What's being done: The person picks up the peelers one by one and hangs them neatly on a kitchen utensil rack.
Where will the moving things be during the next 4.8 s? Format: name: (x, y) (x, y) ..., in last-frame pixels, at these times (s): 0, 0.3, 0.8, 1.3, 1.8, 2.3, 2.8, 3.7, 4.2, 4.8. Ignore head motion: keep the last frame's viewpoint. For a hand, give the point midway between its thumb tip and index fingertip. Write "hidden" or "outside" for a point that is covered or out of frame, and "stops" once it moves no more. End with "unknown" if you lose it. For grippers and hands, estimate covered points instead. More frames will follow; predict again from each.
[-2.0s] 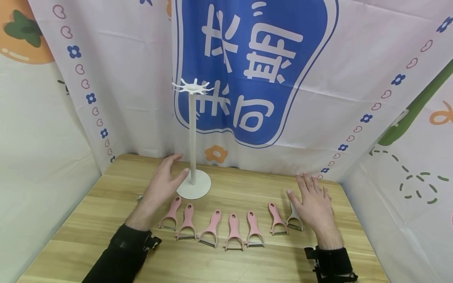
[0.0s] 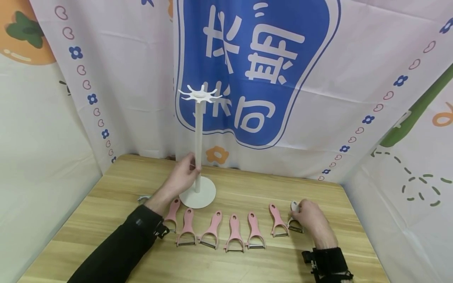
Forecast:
white peeler: (294, 215) (295, 213) (296, 206) (294, 193) (285, 186) (278, 175) (268, 160) (252, 138) (248, 129) (240, 118)
right hand: (287, 213) (289, 213) (290, 205) (288, 191) (278, 184) (272, 174) (262, 160) (246, 139) (242, 128) (235, 116)

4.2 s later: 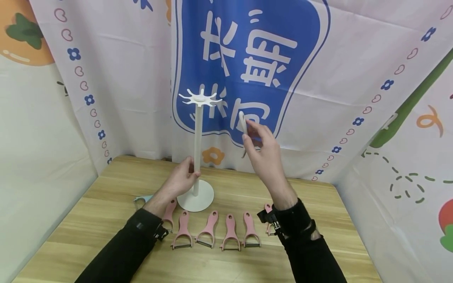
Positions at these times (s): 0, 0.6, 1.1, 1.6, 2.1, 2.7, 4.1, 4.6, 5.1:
white peeler: (244, 130) (237, 119) (231, 113) (226, 112) (222, 115) (219, 118) (214, 121) stops
right hand: (238, 129) (231, 117) (225, 112) (220, 111) (215, 114) (213, 116) (234, 134) (245, 149) (254, 161)

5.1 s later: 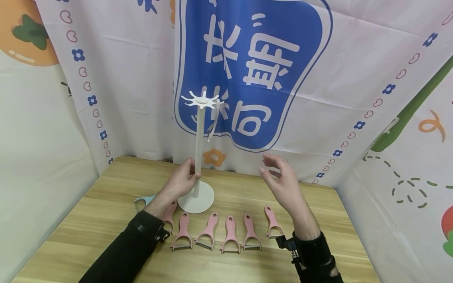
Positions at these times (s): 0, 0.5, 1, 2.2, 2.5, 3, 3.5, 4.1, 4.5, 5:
pink peeler: (273, 221) (273, 221) (273, 221) (273, 221) (272, 216) (273, 216) (274, 216) (276, 209) (274, 204) (269, 196)
right hand: (255, 163) (261, 175) (263, 188) (263, 205) (264, 211) (265, 217) (266, 217) (266, 210) (267, 204) (265, 198)

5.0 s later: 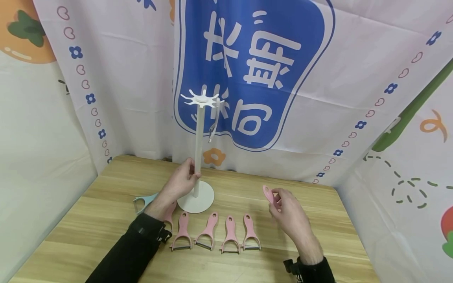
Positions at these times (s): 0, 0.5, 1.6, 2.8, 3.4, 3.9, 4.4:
pink peeler: (271, 199) (267, 190) (260, 159) (243, 134) (232, 126) (224, 123) (220, 122)
right hand: (265, 198) (261, 188) (254, 159) (236, 134) (225, 126) (218, 124) (214, 123)

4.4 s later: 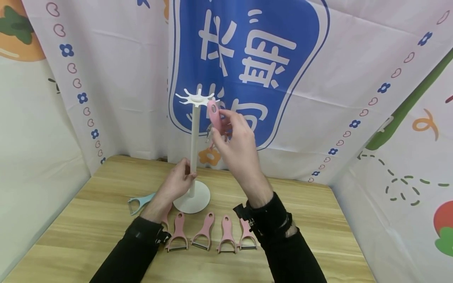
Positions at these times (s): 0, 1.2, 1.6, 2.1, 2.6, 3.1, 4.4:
right hand: (210, 122) (203, 123) (203, 123) (210, 127) (225, 137) (232, 149) (243, 181)

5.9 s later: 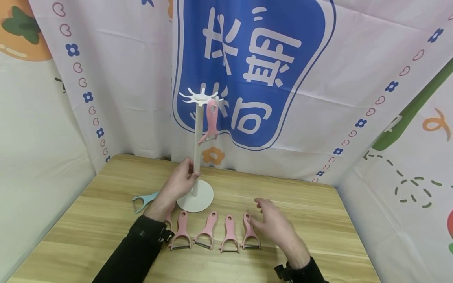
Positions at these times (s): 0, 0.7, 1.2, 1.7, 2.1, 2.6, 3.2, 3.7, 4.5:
pink peeler: (249, 230) (248, 228) (250, 226) (252, 225) (251, 220) (251, 212) (252, 205) (256, 196) (254, 189)
right hand: (246, 209) (242, 224) (243, 225) (244, 225) (245, 219) (246, 211) (246, 203) (249, 195) (248, 187)

